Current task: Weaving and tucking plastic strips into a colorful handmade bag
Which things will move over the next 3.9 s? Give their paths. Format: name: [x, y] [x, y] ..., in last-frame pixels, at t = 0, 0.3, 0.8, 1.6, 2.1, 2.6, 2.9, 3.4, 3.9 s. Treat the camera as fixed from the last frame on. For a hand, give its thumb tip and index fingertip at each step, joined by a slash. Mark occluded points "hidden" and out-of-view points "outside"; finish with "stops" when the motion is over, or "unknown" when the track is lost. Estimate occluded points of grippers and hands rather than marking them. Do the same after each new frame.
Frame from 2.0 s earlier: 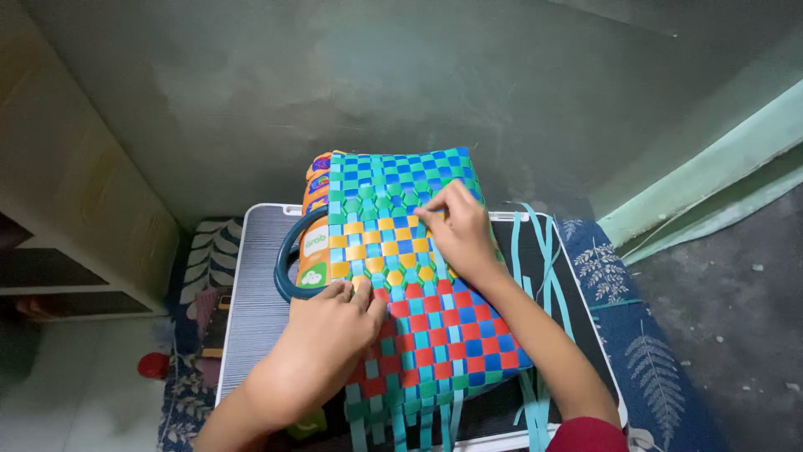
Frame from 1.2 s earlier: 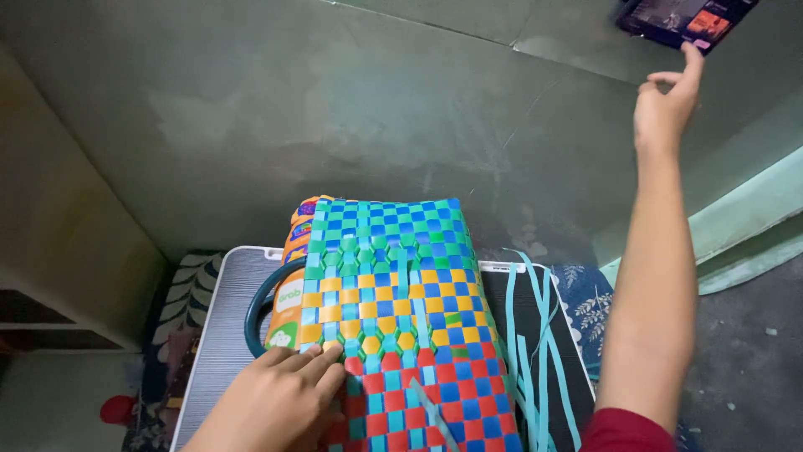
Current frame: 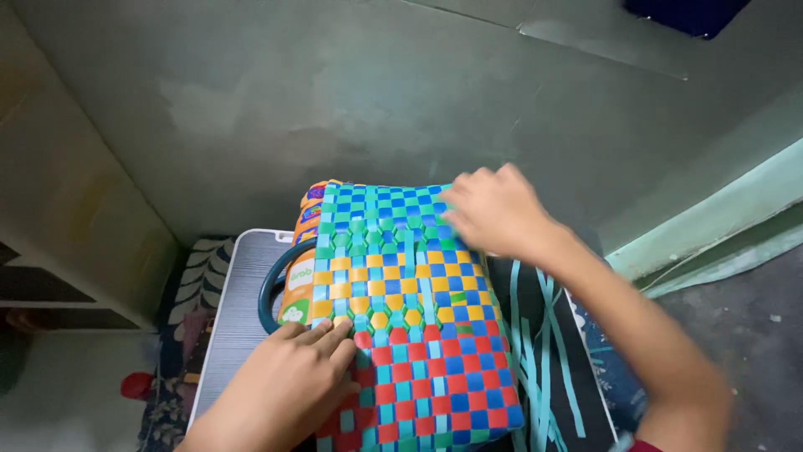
long light blue weaving strip: [427, 299] [438, 383] [420, 386] [434, 399] [438, 387] [437, 387] [437, 387] [438, 390] [424, 305]
left hand: [358, 388]/[344, 357] [362, 391]/[345, 353] [358, 390]/[344, 353] [358, 379]/[346, 351] [344, 376]/[352, 348] [342, 373]/[356, 345] [334, 381]/[356, 346] [331, 378]/[358, 345] [352, 374]/[352, 347]
right hand: [447, 216]/[447, 202] [397, 261]/[403, 225] [400, 265]/[400, 240] [408, 275]/[404, 267] [404, 280]/[404, 270] [407, 273]/[404, 253] [407, 275]/[412, 276] [402, 285]/[408, 271] [420, 255]/[413, 236]

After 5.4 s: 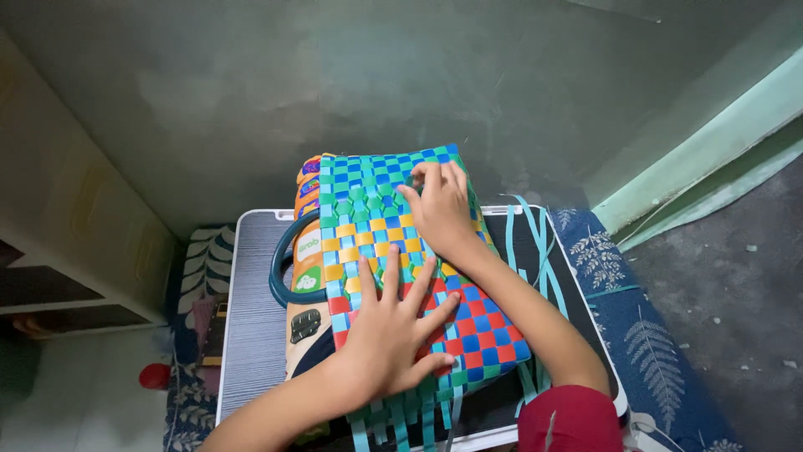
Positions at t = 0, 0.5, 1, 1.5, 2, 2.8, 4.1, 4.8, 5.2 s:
long light blue weaving strip: [433, 260] [433, 259] [432, 254] [429, 255] [438, 294] [432, 260] [433, 254] stops
right hand: [401, 187]/[415, 177] [403, 211]/[408, 183] [406, 209]/[404, 204] [404, 212]/[407, 208] [403, 208]/[407, 209] [407, 204]/[408, 207] [410, 206]/[409, 211] [423, 209]/[407, 208] [421, 209]/[410, 209]

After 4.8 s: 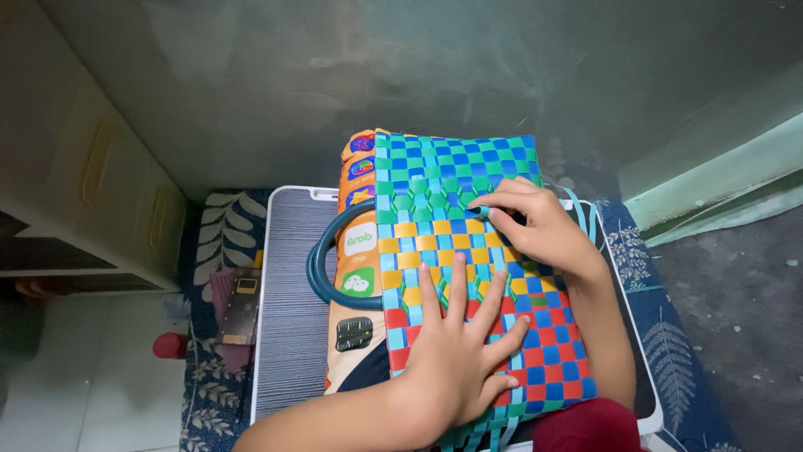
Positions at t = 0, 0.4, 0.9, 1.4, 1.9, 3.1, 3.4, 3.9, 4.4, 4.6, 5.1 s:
long light blue weaving strip: [498, 260] [500, 261] [499, 260] [501, 265] [502, 265] [508, 272] [509, 273] [506, 269] [521, 377] [511, 411] [506, 443]
right hand: [490, 209]/[470, 205] [485, 207]/[472, 206] [486, 204]/[472, 203] [492, 195]/[480, 202] [484, 207]/[484, 210] [509, 216]/[490, 181] [491, 214]/[475, 208] [490, 219]/[476, 216] [489, 227]/[472, 214] [513, 264]/[500, 223] [505, 443]/outside

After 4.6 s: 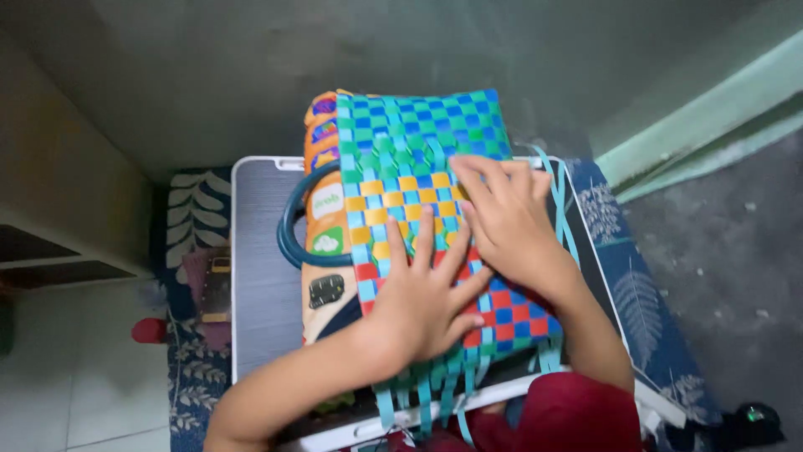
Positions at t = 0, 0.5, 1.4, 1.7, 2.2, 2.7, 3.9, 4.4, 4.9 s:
long light blue weaving strip: [473, 339] [473, 372] [473, 372] [477, 373] [489, 356] [480, 362] stops
right hand: [467, 200]/[453, 161] [471, 372]/[482, 391] [470, 385]/[483, 412] [475, 382]/[475, 401] [490, 362]/[477, 377] [473, 372]/[487, 399] [488, 365]/[470, 370] [515, 234]/[503, 208] [426, 140]/[413, 121]

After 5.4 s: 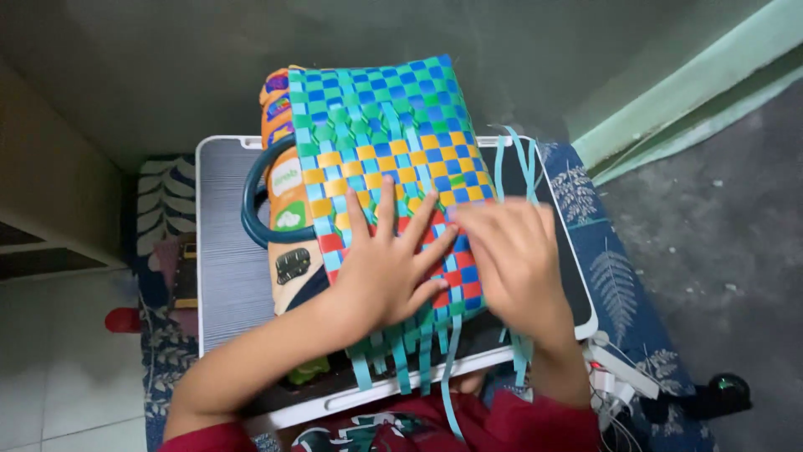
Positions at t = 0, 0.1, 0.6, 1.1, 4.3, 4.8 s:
long light blue weaving strip: [455, 329] [455, 329] [445, 350] [455, 338] [466, 341] [509, 353]
left hand: [452, 288]/[460, 225] [452, 291]/[462, 229] [453, 291]/[461, 229] [451, 283]/[462, 226] outside [391, 192]/[393, 215]
right hand: [472, 232]/[451, 218] [485, 296]/[466, 282] [455, 356]/[450, 339] [450, 351]/[453, 367] unknown

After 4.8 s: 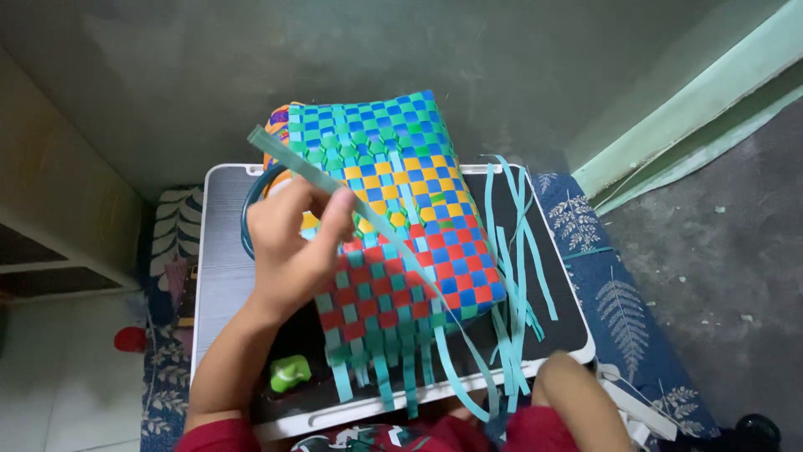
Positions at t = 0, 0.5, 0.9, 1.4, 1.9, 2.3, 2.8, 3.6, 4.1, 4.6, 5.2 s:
long light blue weaving strip: [458, 345] [313, 299] [289, 321] [413, 346] [461, 438] [430, 395] [432, 385] [438, 390] [436, 382] [435, 383] [440, 424]
light blue plastic strip: hidden hidden hidden hidden hidden hidden hidden [506, 272] [498, 265] [512, 249] [441, 282]
left hand: [344, 192]/[348, 214] outside outside/[23, 195] [364, 290]/[352, 308] [461, 381]/[431, 379] [446, 362]/[412, 347] [436, 359]/[420, 339] [433, 368]/[425, 343] [433, 369]/[425, 342] [432, 369]/[426, 342] [467, 353]/[491, 368]
right hand: [540, 426]/[531, 418] [504, 413]/[498, 414] [450, 382]/[449, 357] [452, 441]/[447, 423] outside outside [560, 365]/[555, 352] [496, 338]/[498, 327] [498, 328]/[504, 322] [507, 334]/[505, 332] [488, 399]/[487, 397]

